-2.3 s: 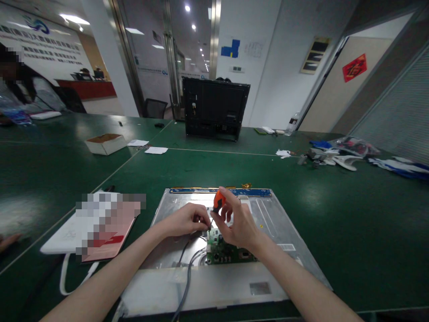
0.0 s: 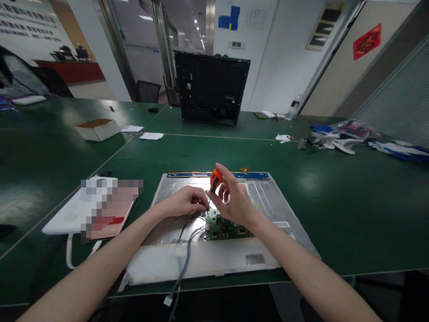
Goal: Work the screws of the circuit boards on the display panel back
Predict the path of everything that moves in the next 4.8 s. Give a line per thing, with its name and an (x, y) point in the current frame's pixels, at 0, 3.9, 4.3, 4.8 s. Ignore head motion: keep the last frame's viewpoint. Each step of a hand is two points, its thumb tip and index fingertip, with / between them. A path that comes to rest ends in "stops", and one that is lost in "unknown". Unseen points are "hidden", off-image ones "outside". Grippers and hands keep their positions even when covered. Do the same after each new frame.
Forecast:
orange and black screwdriver: (213, 187) (274, 210) (231, 163) (224, 179)
right hand: (211, 195)/(217, 165) (266, 172)/(262, 184) (236, 161)/(240, 160) (221, 179)/(233, 154)

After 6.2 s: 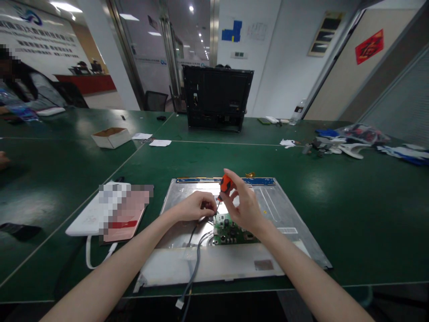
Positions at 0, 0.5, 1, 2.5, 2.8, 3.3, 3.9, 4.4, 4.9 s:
right hand: (223, 195)/(224, 171) (225, 194)/(225, 171) (223, 195)/(221, 174) (223, 195)/(224, 177) (226, 192)/(224, 175) (224, 192)/(226, 176) (222, 196)/(228, 180) (224, 196)/(231, 178) (227, 189)/(228, 175)

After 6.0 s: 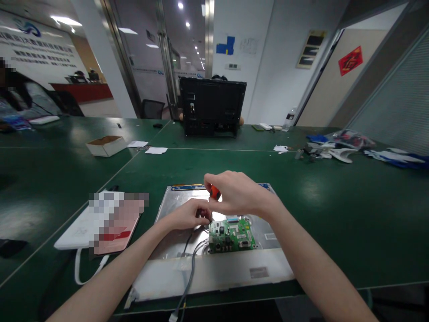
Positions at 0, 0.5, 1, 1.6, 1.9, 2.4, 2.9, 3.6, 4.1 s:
right hand: (205, 202)/(210, 194) (209, 201)/(210, 191) (212, 199)/(209, 193) (214, 198)/(211, 193) (207, 201)/(207, 193) (216, 201)/(211, 193) (214, 200)/(211, 193) (205, 200)/(212, 193) (201, 199)/(212, 195)

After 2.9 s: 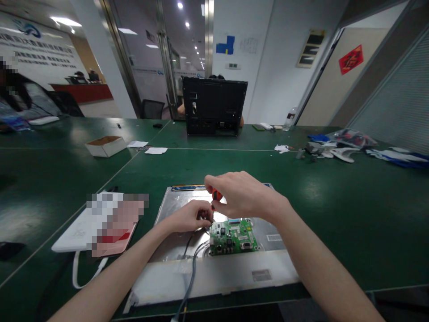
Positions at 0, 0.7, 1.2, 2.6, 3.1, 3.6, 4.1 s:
right hand: (215, 201)/(212, 194) (206, 202)/(213, 195) (202, 201)/(213, 196) (208, 201)/(212, 199) (209, 199)/(208, 194) (211, 203)/(207, 196) (207, 201)/(209, 194)

